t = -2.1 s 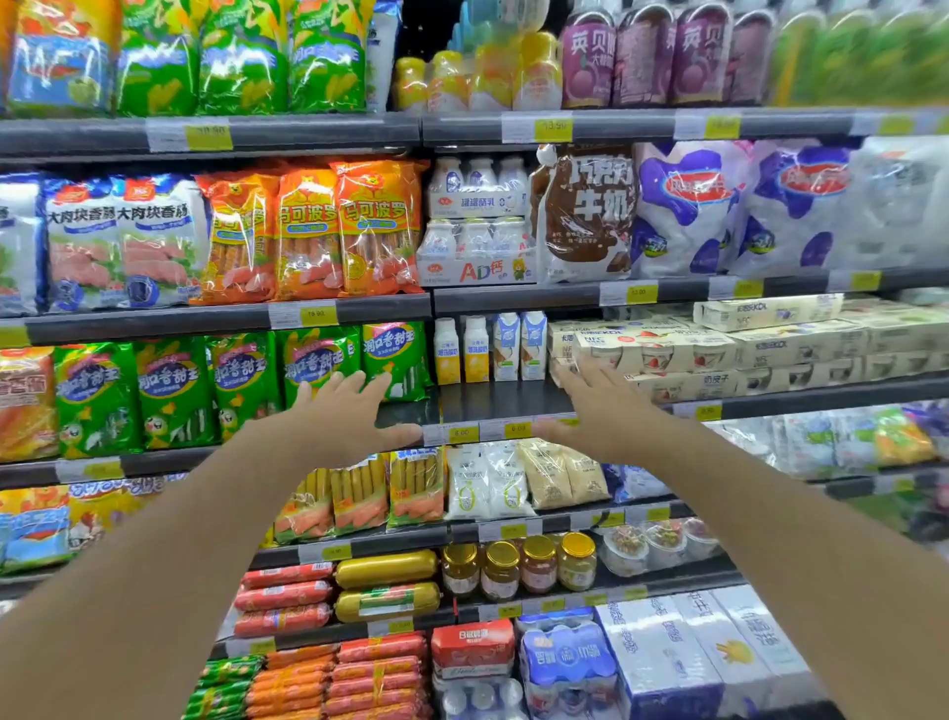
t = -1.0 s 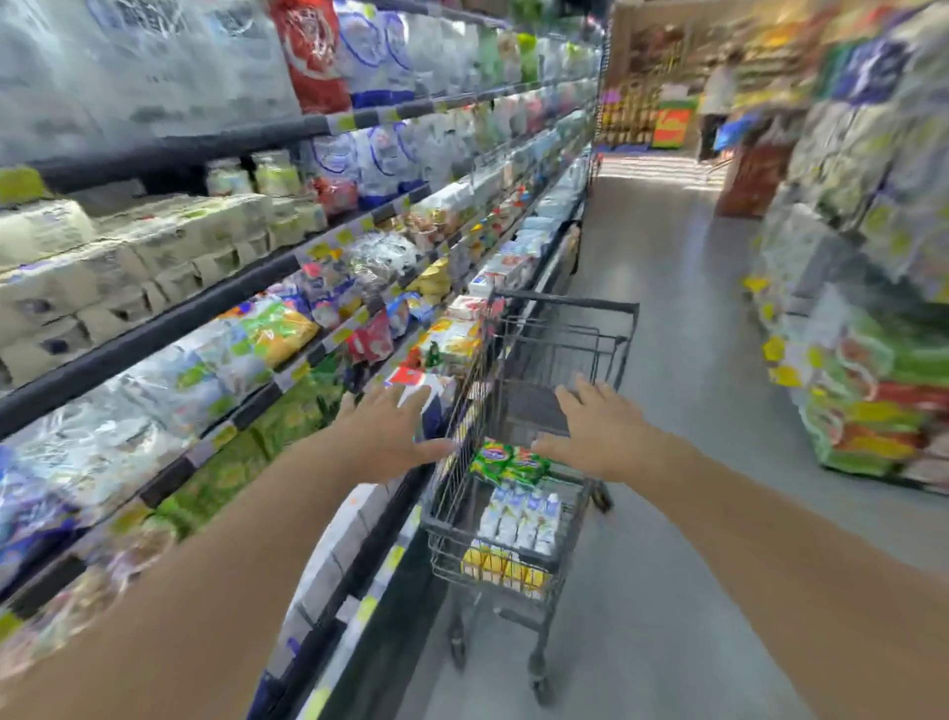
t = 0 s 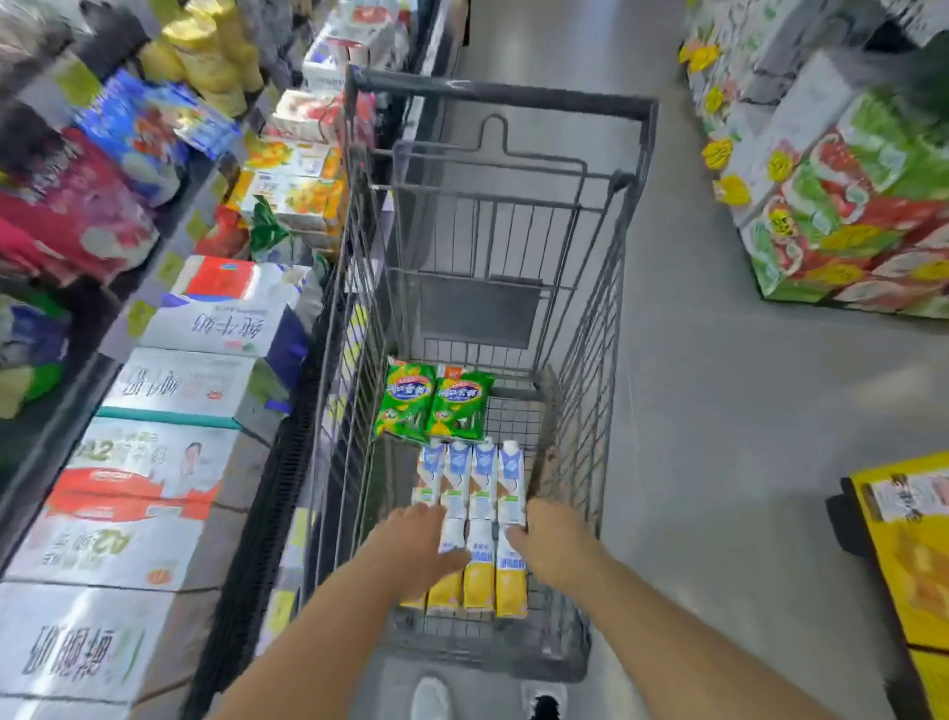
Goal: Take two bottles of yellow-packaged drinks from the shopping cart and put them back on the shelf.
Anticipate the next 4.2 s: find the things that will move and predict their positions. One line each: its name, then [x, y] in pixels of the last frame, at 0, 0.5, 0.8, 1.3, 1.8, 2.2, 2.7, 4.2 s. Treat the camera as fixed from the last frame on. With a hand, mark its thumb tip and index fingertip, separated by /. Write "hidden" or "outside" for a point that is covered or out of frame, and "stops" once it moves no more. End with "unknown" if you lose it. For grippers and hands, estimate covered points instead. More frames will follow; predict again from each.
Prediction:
yellow and white drink bottle: [415, 597] [421, 553] [417, 568] [421, 487] [57, 451] hidden hidden hidden
yellow and white drink bottle: [510, 576] [508, 563] [507, 576] [495, 494] [266, 369] hidden hidden hidden
left hand: [468, 551]/[439, 508] [442, 558]/[408, 546] [433, 550]/[398, 549] [441, 491]/[410, 469] [148, 442]/[84, 378] unknown
right hand: [509, 529]/[526, 534] [493, 549]/[511, 548] [485, 547]/[509, 558] [472, 492]/[494, 484] [235, 377]/[250, 296] unknown

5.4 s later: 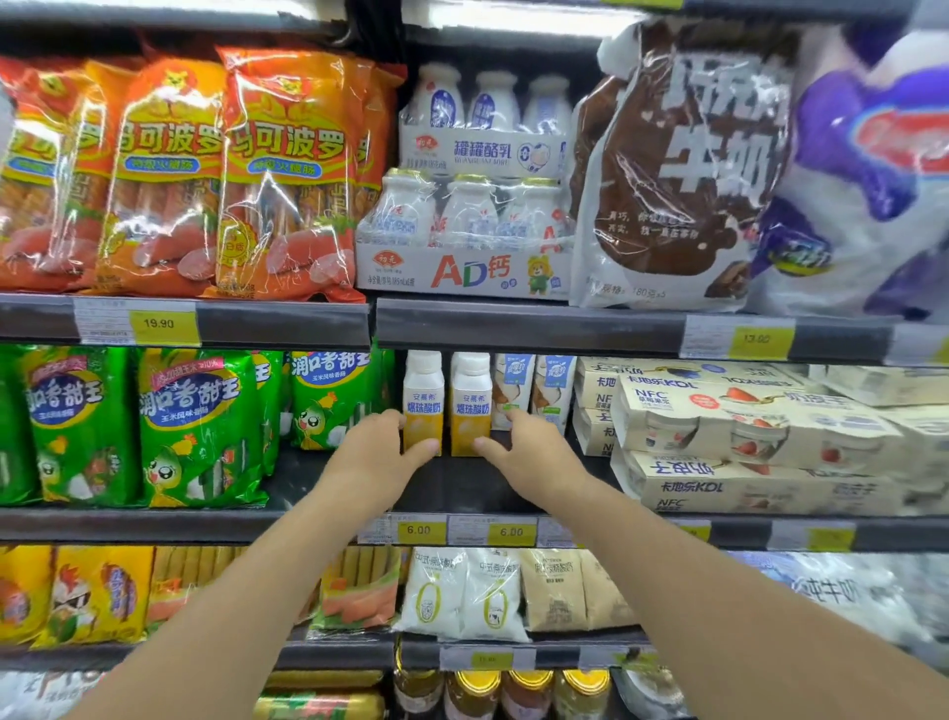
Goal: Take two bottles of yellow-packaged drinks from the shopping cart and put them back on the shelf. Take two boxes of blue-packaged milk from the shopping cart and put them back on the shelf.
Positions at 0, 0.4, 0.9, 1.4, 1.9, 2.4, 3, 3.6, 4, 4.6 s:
blue and white milk carton: outside outside outside outside outside outside outside outside outside [890, 687]
left hand: [439, 439]/[407, 417] [656, 522]/[598, 450] outside unknown
right hand: [476, 437]/[496, 420] [689, 495]/[696, 455] outside unknown

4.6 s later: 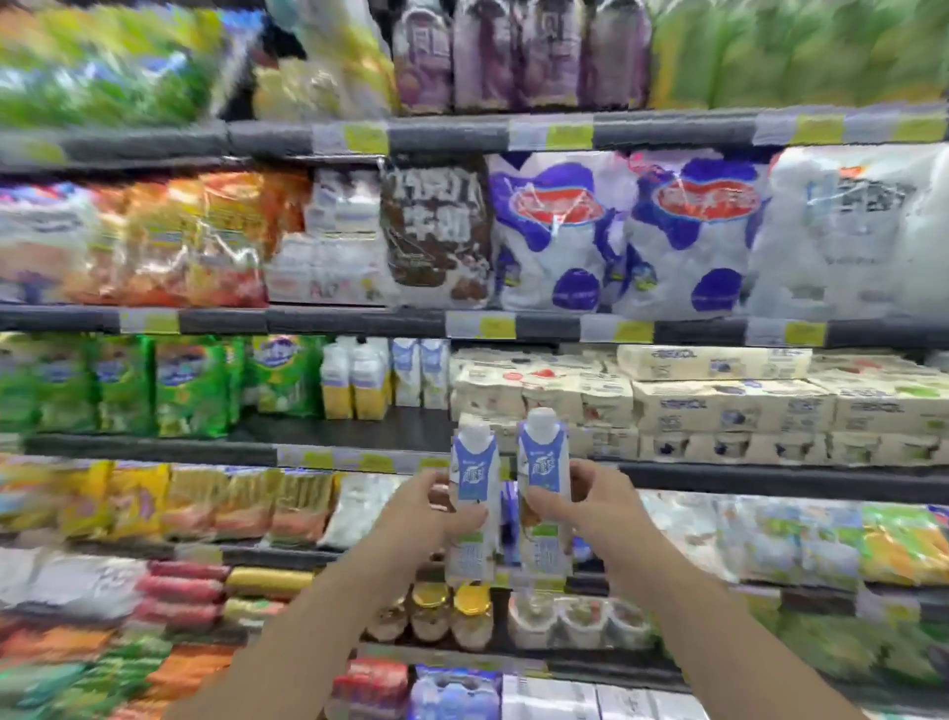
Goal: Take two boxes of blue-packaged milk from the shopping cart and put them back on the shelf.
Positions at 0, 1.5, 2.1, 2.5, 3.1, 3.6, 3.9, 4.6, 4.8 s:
blue and white milk carton: [473, 497] [390, 388] [391, 389] [396, 388] [394, 387] [393, 385] [393, 384] [377, 365] [377, 365]
blue and white milk carton: [544, 493] [417, 393] [417, 391] [420, 385] [421, 384] [423, 383] [421, 382] [410, 375] [410, 375]
left hand: [487, 513]/[471, 491] [389, 394]/[379, 389] [393, 378]/[382, 352] [391, 380]/[389, 369] [393, 382]/[383, 374] [393, 382]/[382, 373] [393, 382]/[381, 374] [394, 389]/[387, 380] [467, 423]/[467, 414]
right hand: [526, 492]/[532, 483] [407, 400]/[424, 384] [400, 387]/[426, 385] [404, 381]/[436, 376] [410, 386]/[437, 378] [410, 385]/[441, 376] [409, 383]/[437, 375] [409, 382]/[433, 401] [499, 410]/[507, 437]

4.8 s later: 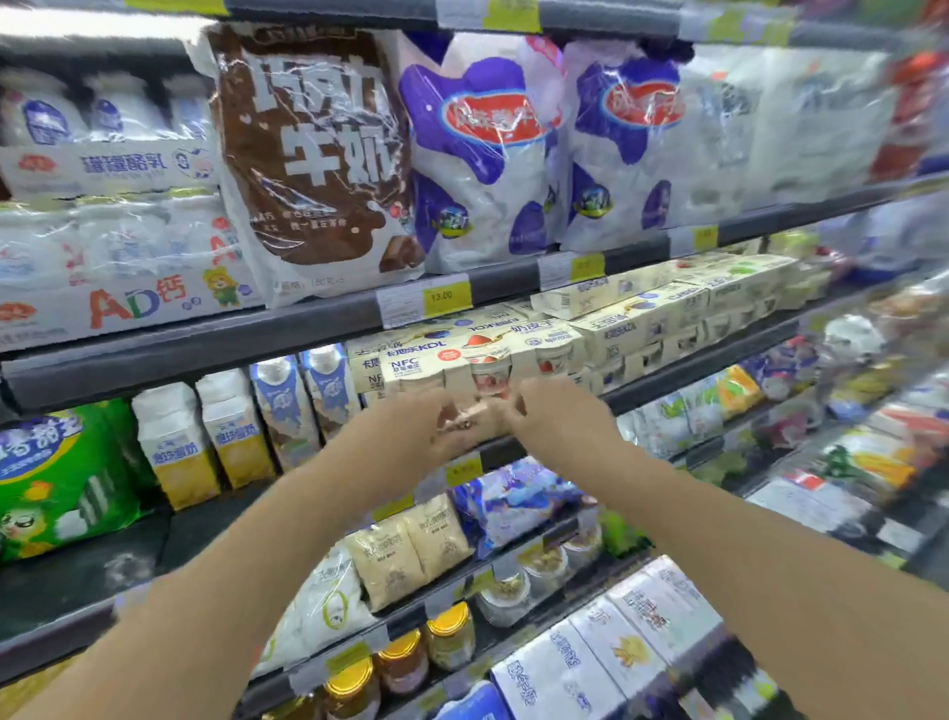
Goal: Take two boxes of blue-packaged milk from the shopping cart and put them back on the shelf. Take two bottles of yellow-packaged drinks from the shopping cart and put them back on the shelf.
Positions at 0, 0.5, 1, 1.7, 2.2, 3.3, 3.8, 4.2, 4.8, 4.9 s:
yellow and white drink bottle: hidden outside outside outside outside outside outside [804, 445] [172, 522] [146, 498]
yellow and white drink bottle: hidden outside outside outside outside outside outside [863, 418] [291, 478] [259, 462]
left hand: [472, 432]/[453, 420] [947, 506]/[886, 435] outside outside outside outside outside [873, 447]/[821, 416] [203, 522]/[148, 490] [173, 495]/[119, 462]
right hand: [496, 400]/[516, 430] outside outside outside outside outside outside [881, 433]/[860, 393] [279, 491]/[289, 446] [246, 474]/[255, 431]

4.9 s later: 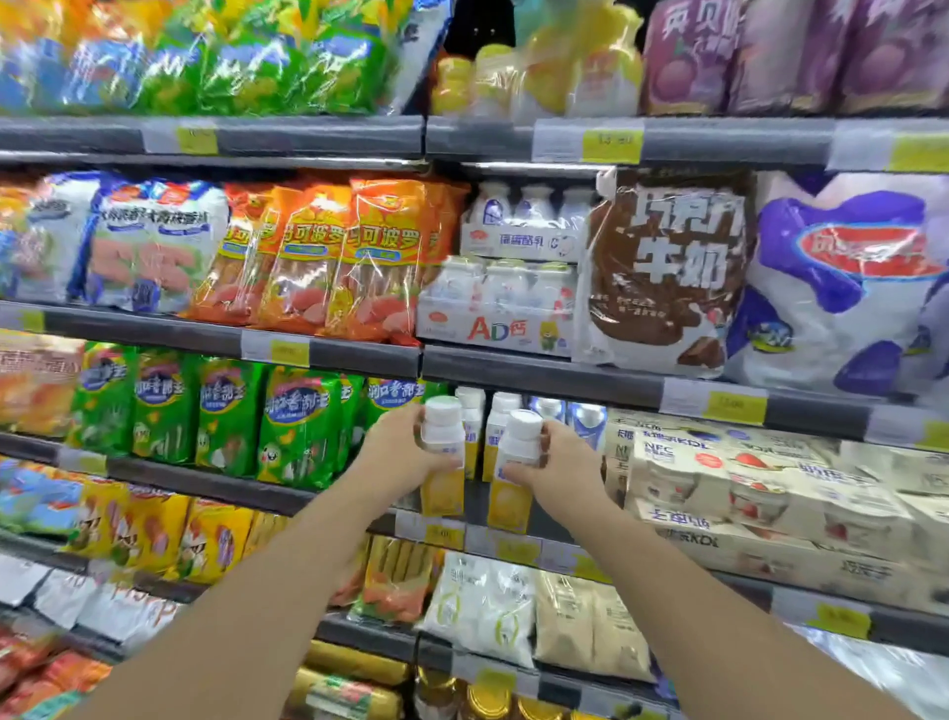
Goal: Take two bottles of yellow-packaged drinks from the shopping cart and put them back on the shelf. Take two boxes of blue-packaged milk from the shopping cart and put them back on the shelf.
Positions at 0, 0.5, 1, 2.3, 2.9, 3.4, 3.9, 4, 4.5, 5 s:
yellow and white drink bottle: [515, 471] [500, 458] [497, 458] [492, 450] stops
left hand: [461, 464]/[443, 427] [464, 458]/[448, 428] [462, 476]/[449, 447] [450, 492]/[426, 465] [838, 666]/[808, 569] outside unknown
right hand: [505, 475]/[522, 447] [489, 459]/[505, 435] [483, 483]/[504, 465] [496, 476]/[523, 468] [934, 688]/outside unknown

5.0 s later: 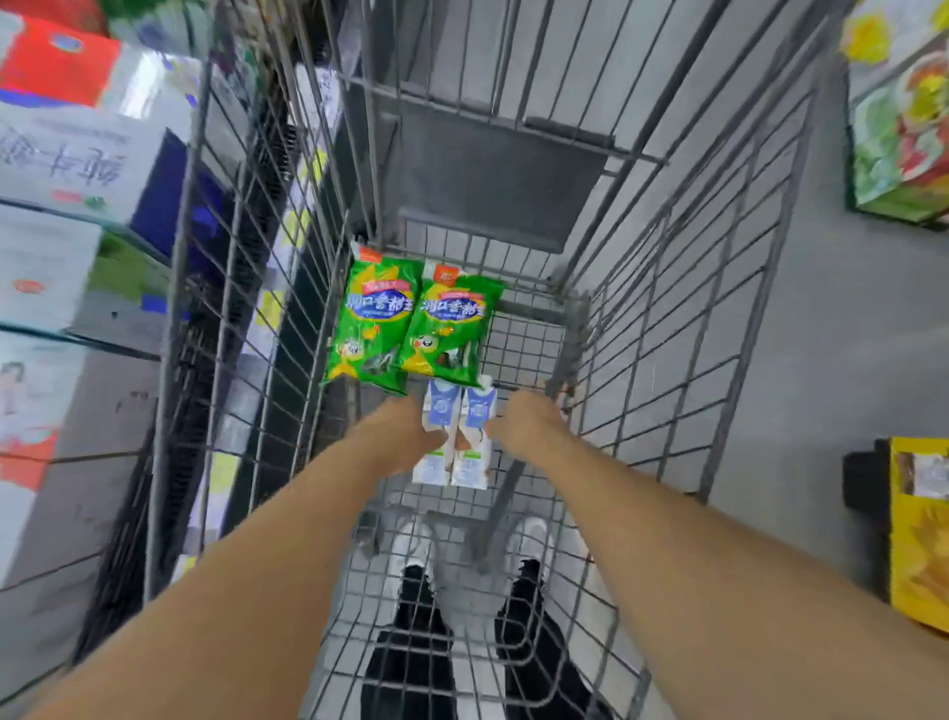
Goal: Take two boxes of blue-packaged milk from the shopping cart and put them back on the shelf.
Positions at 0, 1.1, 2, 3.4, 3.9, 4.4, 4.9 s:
blue and white milk carton: [474, 435] [499, 421] hidden hidden hidden hidden hidden
left hand: [445, 429]/[416, 415] [432, 439]/[414, 443] unknown
right hand: [498, 418]/[509, 434] [473, 445]/[490, 433] unknown

